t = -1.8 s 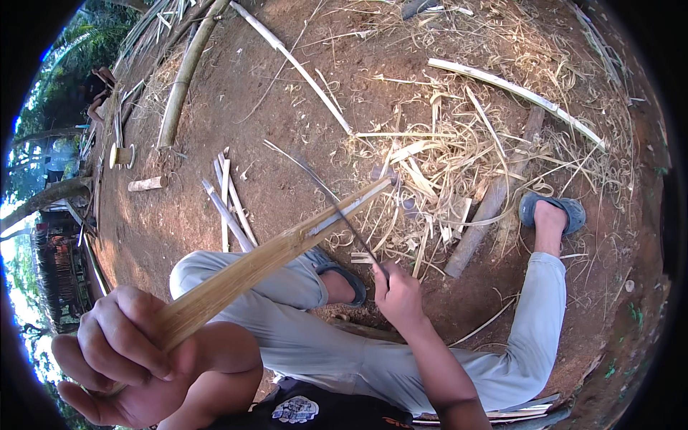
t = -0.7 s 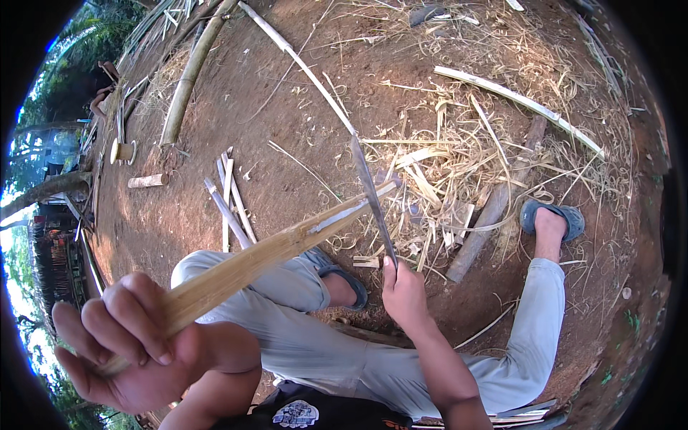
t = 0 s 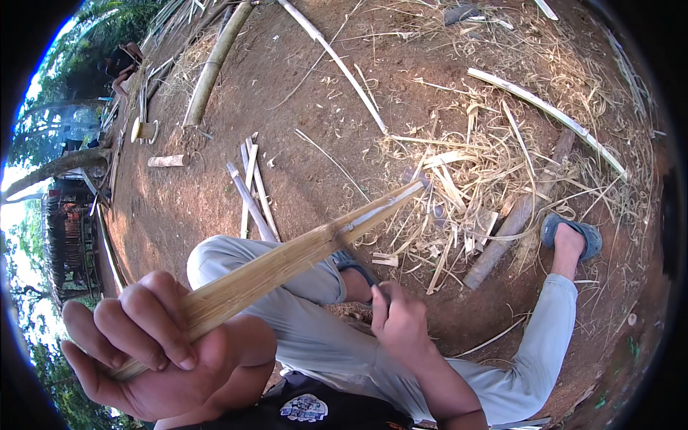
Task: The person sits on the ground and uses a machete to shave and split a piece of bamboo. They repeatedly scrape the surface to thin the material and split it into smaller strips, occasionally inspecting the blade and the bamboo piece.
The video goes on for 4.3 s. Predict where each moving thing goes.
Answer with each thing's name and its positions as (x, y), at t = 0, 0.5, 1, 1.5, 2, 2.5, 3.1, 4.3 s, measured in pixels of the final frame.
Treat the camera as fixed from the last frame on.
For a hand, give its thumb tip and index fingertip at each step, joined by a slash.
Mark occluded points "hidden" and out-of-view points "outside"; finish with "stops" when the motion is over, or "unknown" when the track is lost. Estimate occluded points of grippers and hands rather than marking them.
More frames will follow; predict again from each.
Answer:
machete with curved wooden handle: (349, 249) (393, 199) (415, 211) (450, 196) (371, 204) (381, 204) (356, 238) (344, 250)
flat bamboo slat with dark outer skin: (301, 253) (163, 224) (145, 197) (215, 190) (197, 222) (216, 233) (256, 211) (274, 202)
right hand: (380, 290)/(385, 289) (395, 275)/(404, 259) (416, 286)/(414, 284) (434, 294)/(457, 250) (382, 308)/(397, 270) (383, 288)/(396, 254) (366, 285)/(363, 255) (358, 299)/(357, 267)

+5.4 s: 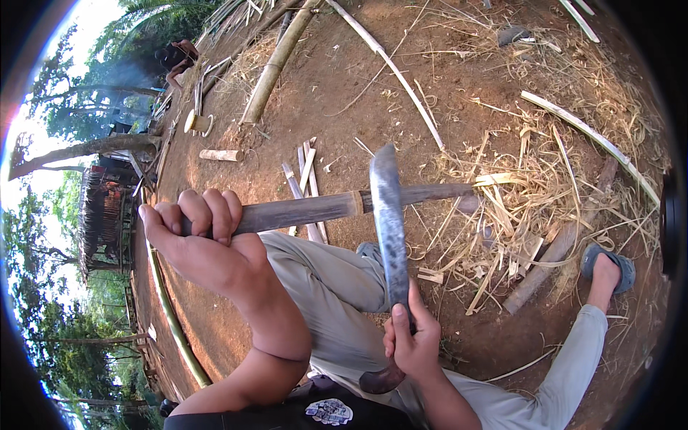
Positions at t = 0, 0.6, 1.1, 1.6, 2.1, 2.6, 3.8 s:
machete with curved wooden handle: (394, 263) (371, 261) (376, 250) (385, 251) (414, 250) (340, 239) (450, 216)
flat bamboo slat with dark outer skin: (339, 205) (331, 209) (337, 214) (350, 215) (353, 213) (364, 219) (374, 216)
left hand: (140, 210)/(179, 229) (138, 217)/(174, 235) (130, 231)/(172, 249) (123, 242)/(171, 262) (125, 237)/(174, 257) (115, 260)/(177, 279) (118, 246)/(174, 272)
right hand: (390, 317)/(399, 282) (387, 312)/(394, 278) (386, 302)/(392, 267) (393, 303)/(400, 268) (408, 293)/(417, 264) (409, 325)/(407, 291) (473, 292)/(472, 255)

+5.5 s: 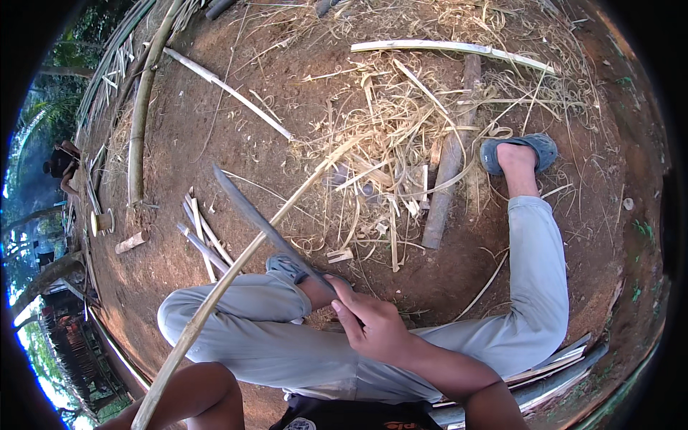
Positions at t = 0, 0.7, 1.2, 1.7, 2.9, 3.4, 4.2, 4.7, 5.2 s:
machete with curved wooden handle: (282, 243) (336, 218) (390, 188) (305, 204) (369, 207) (391, 196) (402, 196) (398, 142) hidden
flat bamboo slat with dark outer skin: hidden (249, 220) (239, 212) (235, 217) (233, 214) (225, 213) (196, 195) (109, 153) (168, 101)
right hand: (338, 306)/(332, 275) (374, 267)/(368, 239) (408, 245)/(405, 218) (371, 273)/(358, 247) (394, 250)/(382, 216) (405, 244)/(400, 211) (413, 233)/(414, 220) (414, 124)/(386, 134) unknown

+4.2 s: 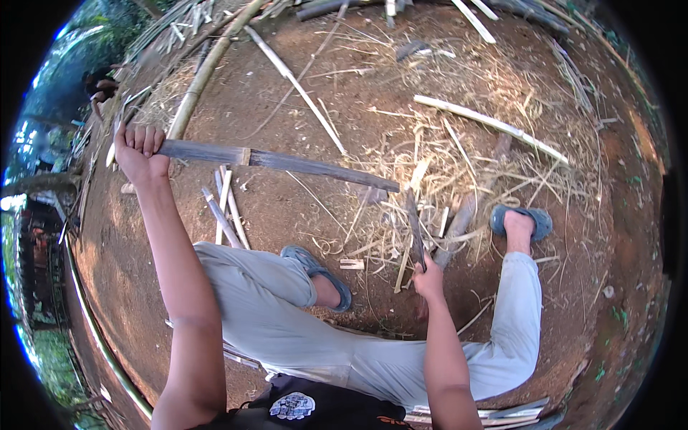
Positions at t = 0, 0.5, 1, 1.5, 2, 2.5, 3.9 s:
machete with curved wooden handle: (416, 231) (453, 178) (534, 33) (536, 69) (405, 98) (371, 153) (433, 75)
flat bamboo slat with dark outer skin: (269, 160) (249, 82) (330, 78) (429, 114) (431, 61) (424, 74) (419, 112)
left hand: (122, 122)/(129, 146) (63, 147)/(76, 165) (64, 269)/(62, 238) (363, 167)/(350, 193) (434, 121)/(431, 136) (426, 152)/(416, 144) (400, 180)/(382, 182)
right hand: (417, 265)/(420, 255) (471, 168)/(442, 171) (521, 8)/(517, 19) (536, 55)/(522, 63) (458, 148)/(461, 133) (442, 131)/(445, 135) (487, 103)/(490, 105)

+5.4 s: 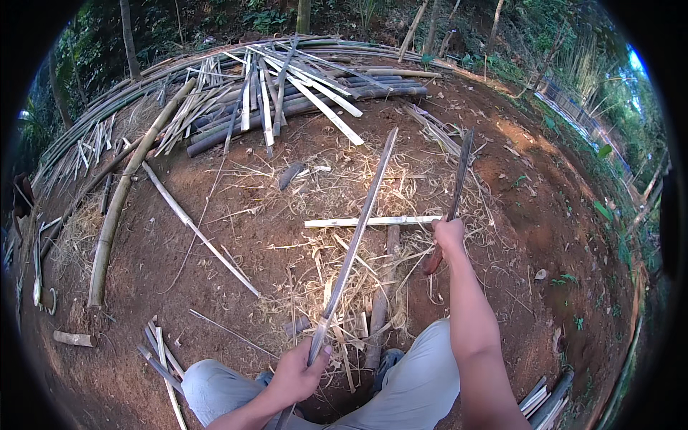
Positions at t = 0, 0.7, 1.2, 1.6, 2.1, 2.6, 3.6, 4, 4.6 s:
machete with curved wooden handle: (456, 199) (366, 205) (388, 210) (294, 265) (287, 322) (278, 328) (296, 254) (352, 227) (326, 222)
flat bamboo slat with dark outer skin: (344, 274) (340, 268) (343, 267) (323, 262) (306, 269) (303, 267) (298, 262) (314, 257) (309, 256)
left hand: (329, 349)/(320, 357) (322, 312)/(341, 324) (328, 313)/(347, 329) (316, 306)/(334, 313) (313, 318)/(317, 333) (311, 312)/(311, 315) (296, 298)/(305, 308) (318, 304)/(305, 306) (302, 295)/(319, 307)
right hand: (436, 220)/(437, 227) (351, 241)/(354, 245) (360, 233)/(358, 245) (332, 286)/(348, 283) (328, 298)/(338, 298) (325, 292)/(330, 293) (322, 280)/(335, 282) (324, 265)/(327, 265) (332, 270)/(340, 282)

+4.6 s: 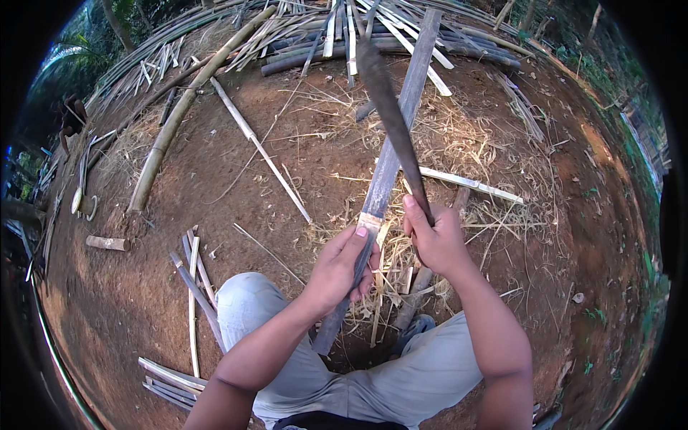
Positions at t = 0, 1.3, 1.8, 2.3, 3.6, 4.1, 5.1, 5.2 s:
machete with curved wooden handle: (406, 156) (337, 256) (459, 125) (434, 142) (437, 162) (470, 164) (421, 135) (408, 138)
flat bamboo slat with dark outer skin: (381, 188) (363, 187) (395, 211) (389, 217) (378, 237) (374, 229) (382, 233) (372, 230)
left hand: (361, 229)/(375, 247) (354, 234)/(355, 241) (374, 265)/(376, 272) (371, 280)/(369, 281) (374, 241)/(385, 257) (367, 238)/(381, 254) (373, 262)/(373, 284) (366, 257)/(368, 280)
right hand: (401, 210)/(405, 226) (371, 235)/(382, 238) (451, 171)/(451, 168) (461, 167)/(462, 178) (409, 206)/(420, 222) (440, 178)/(441, 192) (437, 171)/(438, 172) (437, 168)/(434, 172)

